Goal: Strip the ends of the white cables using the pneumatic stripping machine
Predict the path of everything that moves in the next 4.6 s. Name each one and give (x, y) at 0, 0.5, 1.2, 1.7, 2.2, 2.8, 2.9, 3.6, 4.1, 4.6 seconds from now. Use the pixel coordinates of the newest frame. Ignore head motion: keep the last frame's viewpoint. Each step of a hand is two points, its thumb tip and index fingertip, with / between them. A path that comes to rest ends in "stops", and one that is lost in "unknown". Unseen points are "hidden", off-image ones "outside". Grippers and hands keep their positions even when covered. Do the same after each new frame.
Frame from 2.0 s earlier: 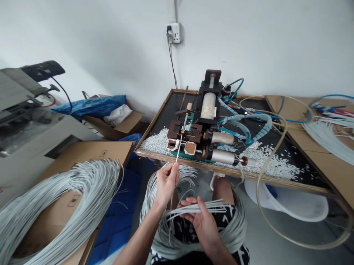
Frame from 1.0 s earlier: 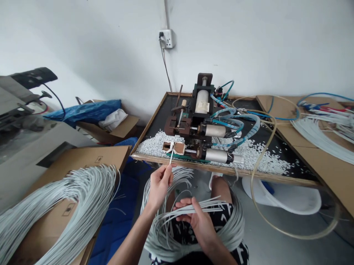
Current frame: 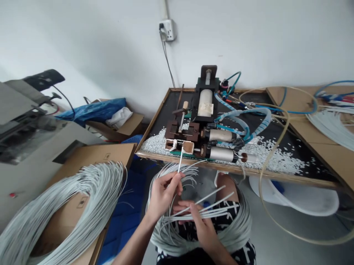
bundle of white cables: (180, 246) (182, 247) (181, 246) (178, 238) (180, 237) (183, 247) (182, 247) (176, 244) (177, 242) (173, 239)
single white cable: (176, 184) (172, 168) (172, 174) (181, 182) hidden hidden hidden hidden hidden hidden
single white cable: hidden hidden hidden hidden hidden (174, 179) (174, 178) (171, 178) (184, 188) hidden
left hand: (180, 172)/(185, 178) (178, 154)/(181, 159) (176, 156)/(179, 163) (184, 180)/(188, 174) (187, 184)/(192, 181) (178, 167)/(182, 175) (178, 165)/(182, 173) (177, 162)/(180, 169) (186, 188)/(190, 183) (202, 196)/(204, 202)
right hand: (191, 202)/(178, 203) (195, 203)/(182, 201) (195, 202)/(182, 202) (189, 212)/(172, 215) (187, 209)/(170, 216) (193, 203)/(179, 205) (193, 203)/(179, 205) (194, 202)/(178, 209) (185, 213)/(169, 227) (183, 210)/(172, 233)

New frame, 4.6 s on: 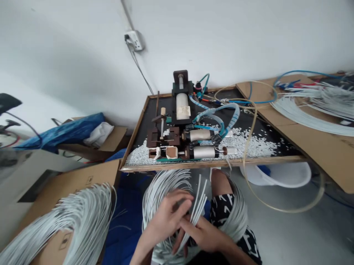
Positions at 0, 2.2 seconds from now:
left hand: (193, 200)/(196, 206) (178, 199)/(183, 192)

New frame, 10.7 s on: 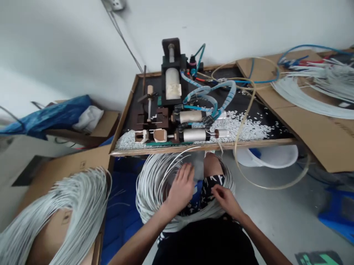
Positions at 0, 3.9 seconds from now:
bundle of white cables: (180, 222) (182, 230)
right hand: (211, 188)/(212, 195) (222, 221)/(231, 231)

